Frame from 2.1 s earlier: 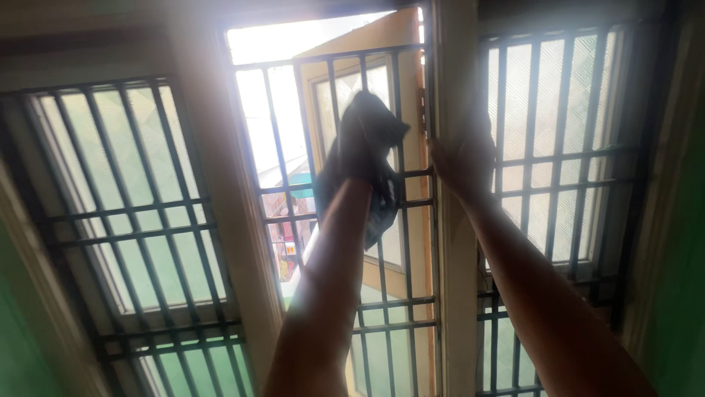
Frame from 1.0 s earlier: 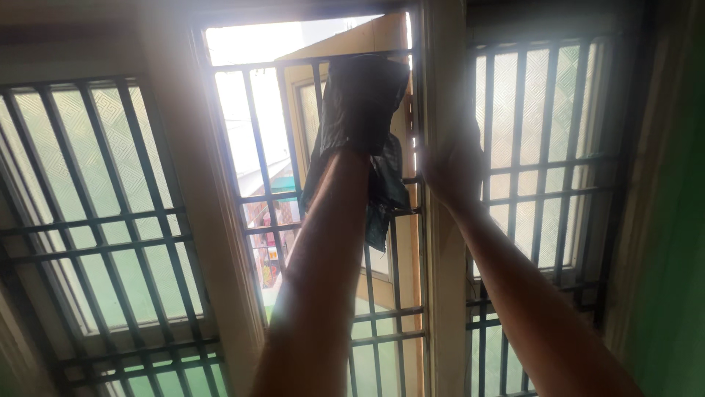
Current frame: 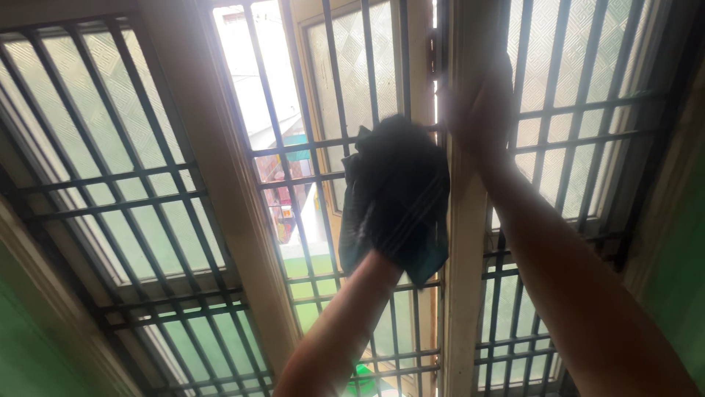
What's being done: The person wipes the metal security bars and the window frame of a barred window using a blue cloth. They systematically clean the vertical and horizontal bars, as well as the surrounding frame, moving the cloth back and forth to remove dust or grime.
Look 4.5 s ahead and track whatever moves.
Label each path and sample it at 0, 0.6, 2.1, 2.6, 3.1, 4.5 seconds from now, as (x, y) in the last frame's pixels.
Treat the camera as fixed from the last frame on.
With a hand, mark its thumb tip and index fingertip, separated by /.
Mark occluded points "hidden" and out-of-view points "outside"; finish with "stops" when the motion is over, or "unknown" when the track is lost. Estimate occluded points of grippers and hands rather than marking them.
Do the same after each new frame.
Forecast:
dark blue plaid cloth: (397, 193) (401, 91) (400, 136) (385, 65) (394, 154) (385, 130)
left hand: (435, 173)/(425, 156) (432, 47)/(427, 43) (445, 100)/(434, 83) (434, 24)/(423, 13) (434, 120)/(423, 112) (428, 108)/(421, 92)
right hand: (446, 89)/(475, 69) (442, 87)/(469, 66) (452, 91)/(477, 69) (442, 90)/(482, 56) (440, 84)/(459, 58) (435, 101)/(436, 78)

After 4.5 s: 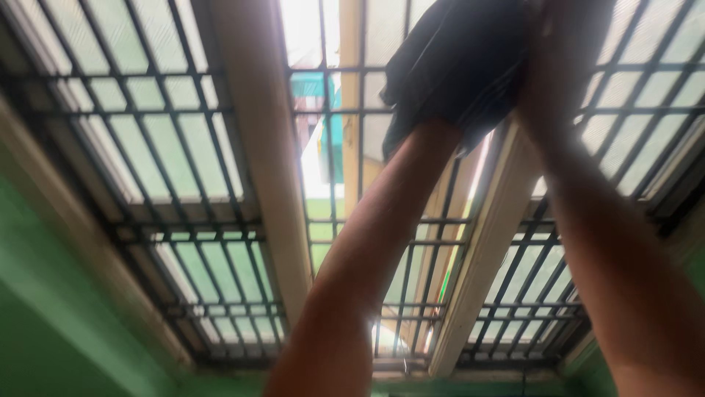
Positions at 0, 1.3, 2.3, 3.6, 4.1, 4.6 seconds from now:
dark blue plaid cloth: (457, 66) (471, 84) (506, 72) (535, 50) (469, 188) (504, 210)
left hand: (524, 43)/(519, 19) (543, 51)/(535, 10) (551, 54)/(542, 34) (579, 38)/(568, 21) (518, 211)/(510, 201) (545, 222)/(532, 210)
right hand: (520, 35)/(533, 1) (551, 17)/outside (585, 9)/outside (557, 32)/outside (601, 43)/outside (577, 58)/outside

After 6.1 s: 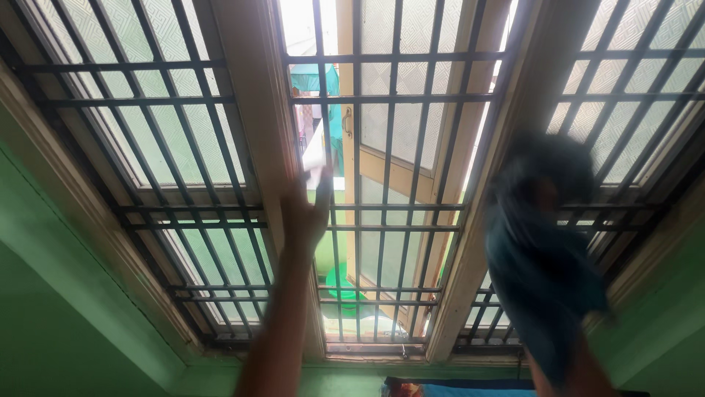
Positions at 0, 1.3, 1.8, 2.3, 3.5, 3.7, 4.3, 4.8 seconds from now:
dark blue plaid cloth: (542, 243) (493, 122) (461, 144) (391, 129) (317, 167) (319, 185) (323, 176) (304, 164)
left hand: (327, 178)/(327, 174) (358, 93)/(317, 45) (350, 95)/(314, 42) (341, 112)/(302, 49) (240, 129)/(291, 68) (220, 130)/(286, 74) (225, 131)/(286, 75) (203, 126)/(277, 69)
right hand: (531, 163)/(536, 159) (435, 129)/(466, 100) (394, 152)/(427, 116) (338, 129)/(348, 112) (268, 170)/(288, 154) (287, 159)/(290, 151) (286, 160)/(286, 159) (253, 188)/(260, 165)

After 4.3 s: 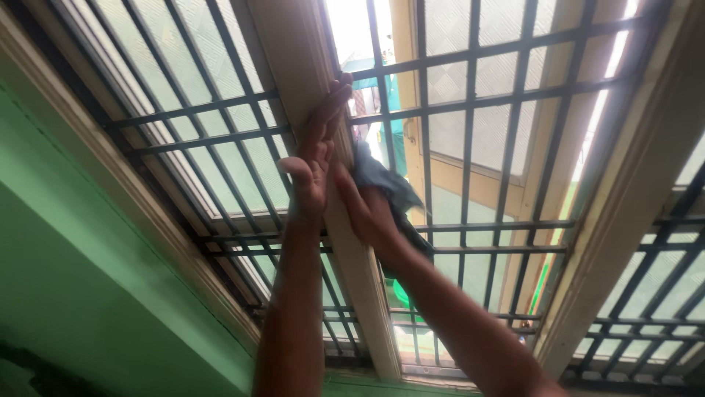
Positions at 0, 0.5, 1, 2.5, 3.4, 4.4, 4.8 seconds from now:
dark blue plaid cloth: (386, 196) (364, 184) (382, 275) (417, 242) (421, 236) (446, 252) (446, 174)
left hand: (277, 169)/(339, 95) (254, 165)/(329, 91) (273, 162)/(342, 103) (395, 161)/(370, 120) (376, 161)/(352, 111) (373, 138)/(357, 103) (375, 141)/(354, 104)
right hand: (344, 183)/(344, 180) (311, 216)/(319, 187) (336, 297)/(367, 241) (359, 256)/(385, 243) (368, 243)/(390, 251) (401, 256)/(409, 248) (397, 178)/(411, 166)

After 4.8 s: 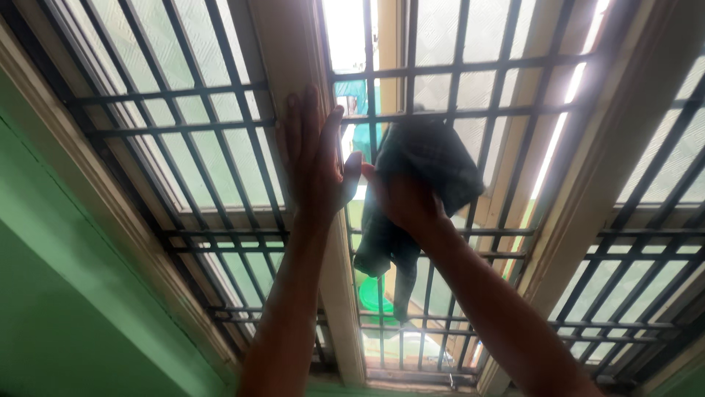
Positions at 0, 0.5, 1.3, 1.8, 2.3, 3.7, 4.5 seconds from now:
dark blue plaid cloth: (421, 182) (423, 254) (417, 181) (421, 227) (431, 267) (425, 261) (449, 195)
left hand: (358, 144)/(339, 107) (354, 144)/(340, 112) (355, 142)/(338, 113) (356, 144)/(338, 111) (348, 158)/(338, 125) (355, 142)/(341, 114) (355, 141)/(343, 116)
right hand: (374, 184)/(388, 173) (374, 271)/(387, 270) (377, 186)/(394, 187) (383, 248)/(383, 229) (376, 197)/(385, 178) (386, 252)/(398, 256) (411, 180)/(427, 179)

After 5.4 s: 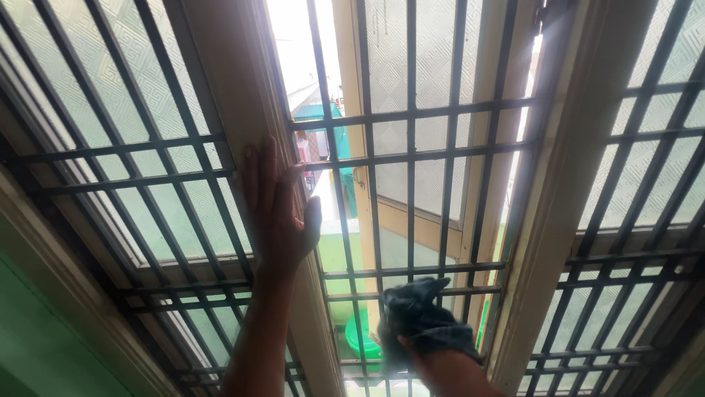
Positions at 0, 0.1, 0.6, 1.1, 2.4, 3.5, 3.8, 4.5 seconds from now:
dark blue plaid cloth: (421, 320) (418, 337) (425, 235) (422, 247) (421, 235) (456, 275) (451, 283) (447, 315)
right hand: (399, 343)/(404, 320) (423, 349)/(424, 335) (421, 198)/(430, 189) (442, 185)/(440, 193) (439, 166)/(437, 175) (468, 196)/(462, 217) (454, 256)/(457, 262) (424, 322)/(427, 313)

